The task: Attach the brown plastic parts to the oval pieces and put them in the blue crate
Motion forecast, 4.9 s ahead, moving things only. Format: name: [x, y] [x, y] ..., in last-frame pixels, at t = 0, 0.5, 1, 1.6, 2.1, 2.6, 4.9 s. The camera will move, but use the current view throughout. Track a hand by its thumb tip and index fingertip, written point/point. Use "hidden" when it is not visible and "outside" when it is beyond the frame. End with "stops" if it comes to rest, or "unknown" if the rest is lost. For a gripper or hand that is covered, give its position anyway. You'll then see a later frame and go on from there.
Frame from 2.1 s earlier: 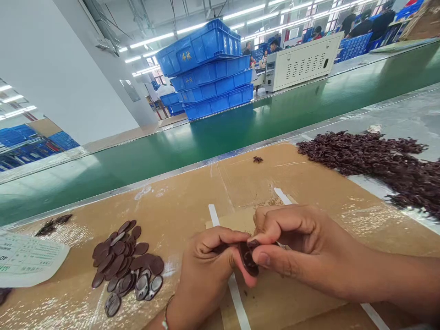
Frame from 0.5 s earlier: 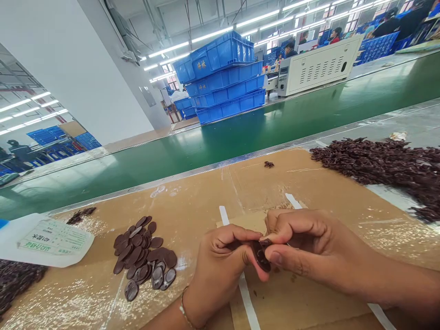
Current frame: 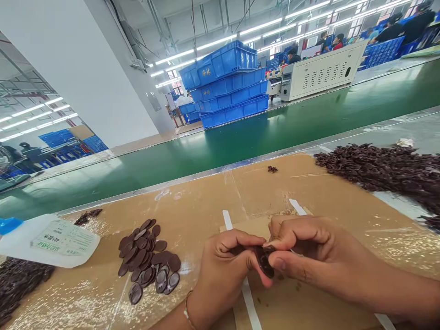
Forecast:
right hand: [266, 259]/[285, 276] [265, 258]/[286, 274] [265, 265]/[284, 272] [264, 268]/[289, 273] [263, 261]/[288, 272] [264, 266]/[290, 273] unknown

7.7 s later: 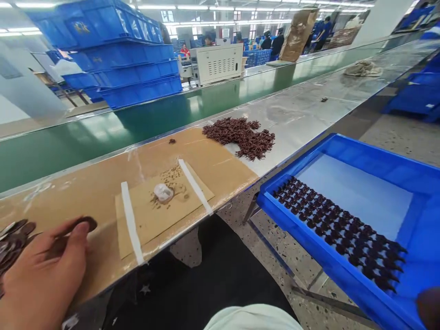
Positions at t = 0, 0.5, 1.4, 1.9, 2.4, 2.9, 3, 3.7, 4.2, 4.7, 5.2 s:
brown oval piece: hidden hidden [86, 227] [113, 200] [133, 179] [131, 183] [132, 180] [132, 184] [131, 181] [136, 182] [137, 182]
brown legged plastic part: hidden hidden [234, 153] [208, 154] [151, 140] [165, 163] [167, 165] [157, 175] [154, 184] stops

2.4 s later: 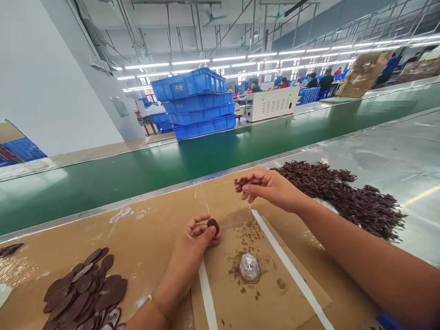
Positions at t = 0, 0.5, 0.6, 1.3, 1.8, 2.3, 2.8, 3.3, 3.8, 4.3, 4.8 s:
brown oval piece: [213, 226] [208, 228] [211, 226] [211, 232] [209, 227] [213, 229] [214, 229] [215, 229] [216, 229] [216, 230] [219, 233]
brown legged plastic part: [240, 185] [256, 218] [258, 221] [253, 237] [247, 249] [245, 249] [246, 247] [246, 249] [245, 249] [245, 250] [246, 240]
left hand: [220, 222]/[211, 217] [214, 226]/[207, 221] [217, 227]/[206, 223] [219, 227]/[210, 225] [218, 228]/[212, 218] [223, 236]/[215, 217] stops
right hand: [242, 190]/[238, 188] [255, 216]/[251, 217] [255, 225]/[253, 224] [253, 240]/[252, 233] [243, 257]/[248, 247] [239, 260]/[247, 251] [241, 256]/[250, 248] [244, 256]/[250, 252] [243, 255]/[249, 251] [244, 254]/[249, 252] [241, 243]/[250, 238]

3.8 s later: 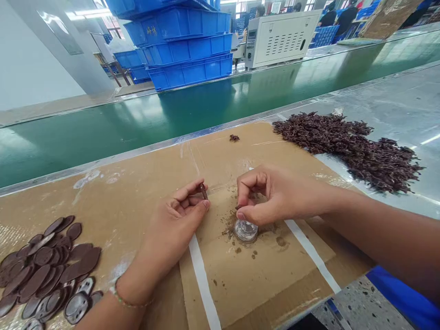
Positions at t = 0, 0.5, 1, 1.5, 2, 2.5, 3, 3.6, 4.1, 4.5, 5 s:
brown oval piece: [203, 192] [204, 193] [207, 196] [208, 195] [207, 197] [205, 195] [206, 195] [205, 194] [196, 188] [204, 201] [208, 201]
brown legged plastic part: [241, 212] [239, 213] [242, 201] [251, 173] [277, 131] [287, 125] [258, 171] [256, 163] [231, 150] [209, 186] [209, 195]
left hand: [215, 198]/[204, 180] [215, 199]/[205, 180] [214, 199]/[206, 182] [216, 199]/[207, 184] [216, 198]/[206, 183] [216, 196]/[205, 184] [213, 197]/[204, 185] [213, 196]/[205, 185] [202, 197]/[198, 176] [211, 214]/[205, 179] [214, 218]/[206, 182]
right hand: [238, 218]/[245, 214] [239, 218]/[245, 215] [236, 206]/[247, 199] [241, 164]/[254, 166] [272, 121]/[286, 135] [283, 112]/[289, 130] [247, 170]/[254, 172] [245, 155]/[255, 163] [229, 134]/[233, 147] [206, 177]/[211, 188] [201, 191]/[208, 196]

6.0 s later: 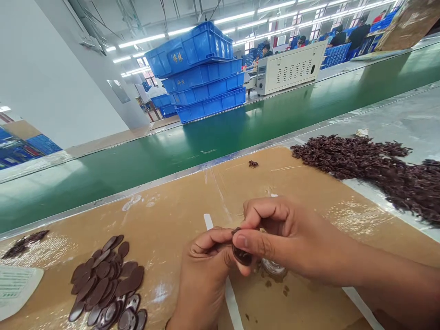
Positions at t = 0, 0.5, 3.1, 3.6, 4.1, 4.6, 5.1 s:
brown oval piece: [241, 251] [241, 257] [242, 261] [242, 259] [242, 259] [243, 256] [243, 256]
left hand: [249, 240]/[241, 239] [244, 242]/[231, 269] [257, 254]/[240, 251] [252, 248]/[238, 249] [253, 249]/[235, 248] [254, 250]/[237, 250] [246, 240]/[237, 260]
right hand: [229, 249]/[249, 246] [228, 259]/[254, 264] unknown

